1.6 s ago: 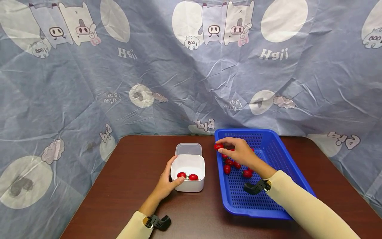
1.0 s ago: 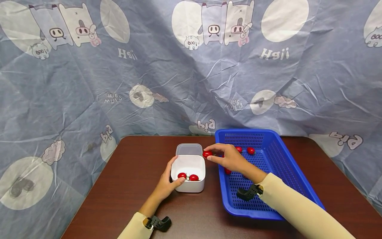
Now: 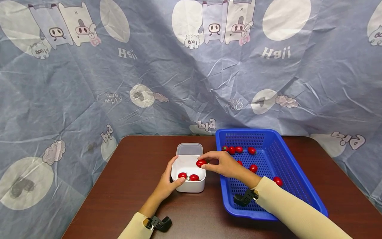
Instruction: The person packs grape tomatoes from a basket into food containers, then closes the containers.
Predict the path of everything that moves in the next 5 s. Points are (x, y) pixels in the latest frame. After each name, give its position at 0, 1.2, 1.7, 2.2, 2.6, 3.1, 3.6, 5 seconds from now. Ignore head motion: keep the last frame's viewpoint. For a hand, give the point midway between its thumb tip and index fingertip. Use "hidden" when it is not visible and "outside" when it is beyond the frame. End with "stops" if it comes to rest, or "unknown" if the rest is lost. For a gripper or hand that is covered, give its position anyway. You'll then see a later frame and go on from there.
red grape tomato: (201, 163) (185, 169) stops
right hand: (205, 163) (204, 166) (205, 162) (214, 151) (222, 148) (232, 150) (239, 154) (241, 164)

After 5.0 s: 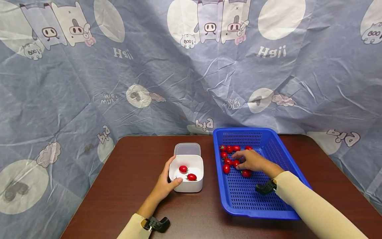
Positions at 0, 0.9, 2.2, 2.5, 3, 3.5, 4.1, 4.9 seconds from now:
red grape tomato: (236, 163) (236, 163) (232, 153) (231, 151) (227, 147) (215, 147) (202, 157) (196, 163)
right hand: (238, 163) (239, 164) (235, 154) (234, 152) (230, 149) (217, 148) (205, 158) (199, 164)

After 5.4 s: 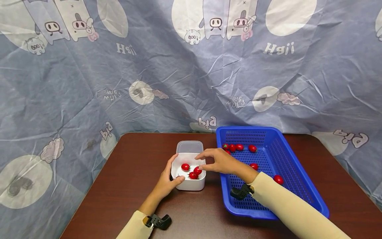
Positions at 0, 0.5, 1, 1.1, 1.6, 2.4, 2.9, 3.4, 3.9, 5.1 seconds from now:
right hand: (202, 165) (202, 165) (202, 163) (203, 162) (212, 158) (229, 155) (234, 157) (236, 158) (236, 160) (239, 165)

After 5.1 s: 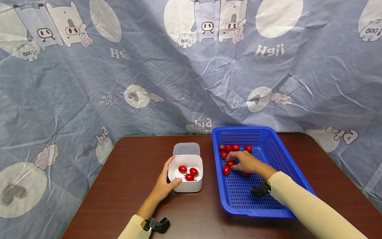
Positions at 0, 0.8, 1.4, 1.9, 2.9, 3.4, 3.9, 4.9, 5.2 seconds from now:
red grape tomato: (230, 163) (229, 161) (229, 152) (226, 146) (201, 156) (194, 161) (194, 163) (195, 176) (195, 176)
right hand: (234, 165) (233, 162) (232, 153) (228, 147) (204, 157) (197, 162) stops

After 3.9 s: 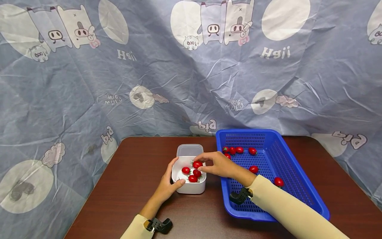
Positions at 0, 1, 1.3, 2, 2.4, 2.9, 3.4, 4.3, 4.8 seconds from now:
red grape tomato: (198, 165) (199, 178) stops
right hand: (201, 166) (201, 166) (201, 166) (205, 163) (212, 162) (221, 160) (228, 158) (232, 166) (234, 170)

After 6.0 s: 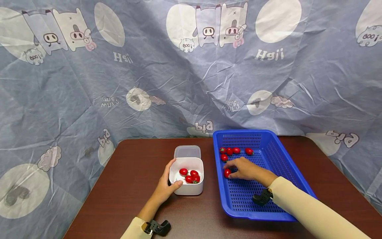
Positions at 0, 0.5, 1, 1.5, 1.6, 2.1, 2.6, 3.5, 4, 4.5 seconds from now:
red grape tomato: (227, 173) (229, 173) (229, 172) (228, 168) (227, 167) (227, 156) (218, 153) (196, 160) (194, 164) (195, 166)
right hand: (231, 174) (232, 174) (233, 174) (231, 169) (231, 167) (230, 156) (221, 154) (200, 162) (198, 165) (199, 167)

